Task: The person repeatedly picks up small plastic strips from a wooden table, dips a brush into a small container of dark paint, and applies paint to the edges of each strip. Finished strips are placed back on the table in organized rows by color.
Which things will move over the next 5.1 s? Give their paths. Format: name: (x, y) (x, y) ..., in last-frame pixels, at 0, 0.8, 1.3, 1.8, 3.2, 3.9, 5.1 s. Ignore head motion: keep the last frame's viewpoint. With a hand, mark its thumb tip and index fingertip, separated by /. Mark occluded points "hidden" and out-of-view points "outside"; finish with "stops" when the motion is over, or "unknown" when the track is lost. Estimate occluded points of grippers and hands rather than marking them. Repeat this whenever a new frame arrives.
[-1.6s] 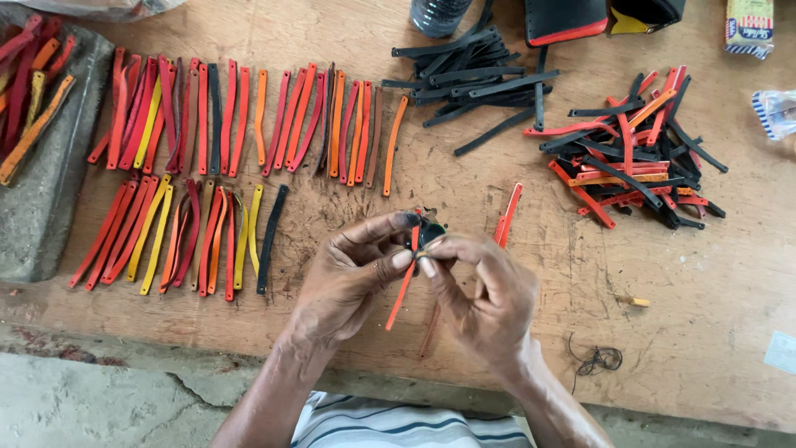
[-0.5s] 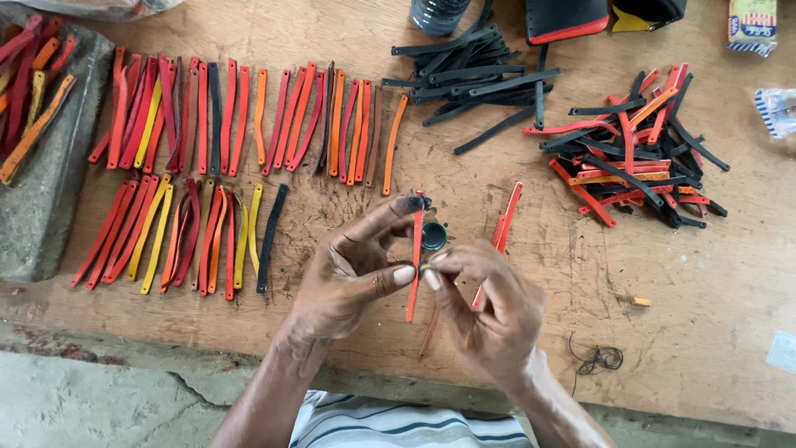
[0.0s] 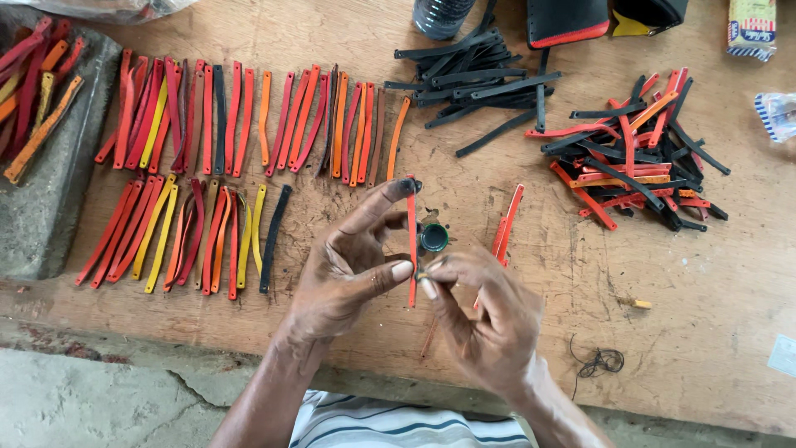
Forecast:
red strip with end holes: (412, 245) (416, 243) (416, 234) (404, 226) (326, 261) (326, 261) (285, 213)
small paint applicator sponge: (424, 276) (430, 266) (431, 287) (435, 280) (450, 263) (444, 262) (443, 256)
black strip with end holes: (272, 238) (272, 238) (272, 238) (272, 238) (272, 238) (272, 238) (269, 209)
yellow strip with end holes: (256, 229) (256, 229) (256, 229) (256, 229) (256, 229) (256, 229) (256, 209)
left hand: (412, 274)/(408, 190) (416, 282)/(409, 184) (420, 279)/(404, 173) (413, 269)/(388, 169) (302, 281)/(306, 210) (319, 260)/(306, 201) (299, 255)/(290, 231)
right hand: (426, 283)/(435, 272) (434, 279)/(447, 266) (434, 299)/(445, 288) (435, 289)/(448, 278) (456, 271)/(471, 259) (449, 274)/(463, 259) (448, 268)/(462, 255)

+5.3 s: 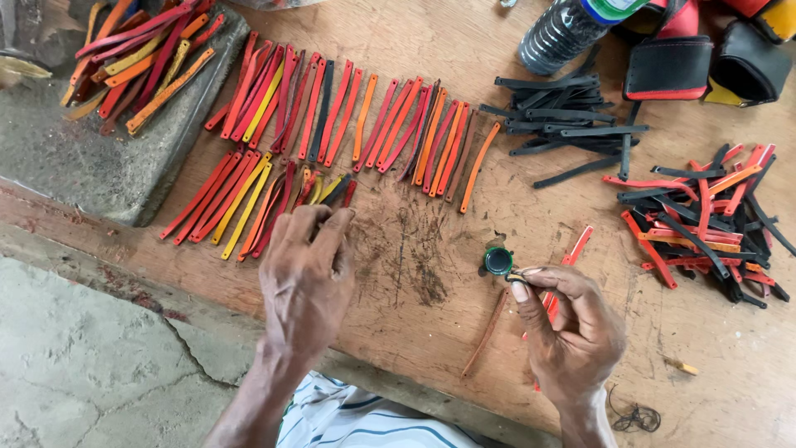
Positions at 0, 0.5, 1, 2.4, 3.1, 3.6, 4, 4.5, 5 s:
red strip with end holes: (347, 199) (348, 227) stops
small paint applicator sponge: (516, 277) (522, 274) (524, 267) (505, 245) (474, 238) (566, 259) (618, 288) (637, 305) (579, 286)
orange-red strip with end holes: (539, 373) (539, 373) (539, 373) (539, 373) (539, 373) (539, 373) (539, 373) (552, 366) (519, 326)
bunch of red, orange and maroon strips: (348, 119) (348, 119) (348, 115) (297, 107) (248, 90) (248, 78) stops
black strip with end holes: (336, 194) (317, 220) stops
yellow strip with end holes: (327, 190) (309, 213) stops
left hand: (345, 237)/(340, 209) (428, 278)/(446, 259) (455, 225)/(481, 175) (366, 148)/(375, 115) (305, 143)/(327, 95) (479, 241)/(516, 208) (522, 271)/(543, 262) (555, 303)/(543, 301) (516, 297)/(515, 303)
right hand: (519, 285)/(538, 275) (524, 284)/(544, 274) (527, 280)/(545, 268) (509, 259)/(521, 243) (482, 253)/(491, 236) (570, 275)/(588, 262) (619, 300)/(641, 292) (638, 319)/(666, 313) (580, 299)/(593, 290)

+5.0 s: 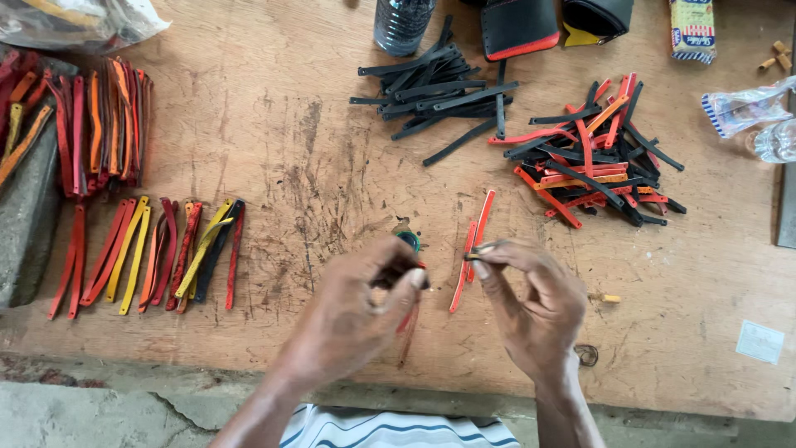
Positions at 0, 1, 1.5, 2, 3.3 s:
small paint applicator sponge: (475, 255) (410, 239) (452, 233) (494, 230) (571, 236)
orange-red strip with end holes: (409, 311) (368, 305) (395, 322) (420, 322) (461, 333)
left hand: (416, 281)/(420, 286) (375, 264)/(378, 252) (393, 292)/(399, 270) (422, 311)/(422, 274) (488, 246)/(534, 199)
right hand: (479, 267)/(487, 255) (418, 251)/(416, 231) (455, 240)/(461, 225) (499, 237)/(510, 226) (574, 244)/(585, 238)

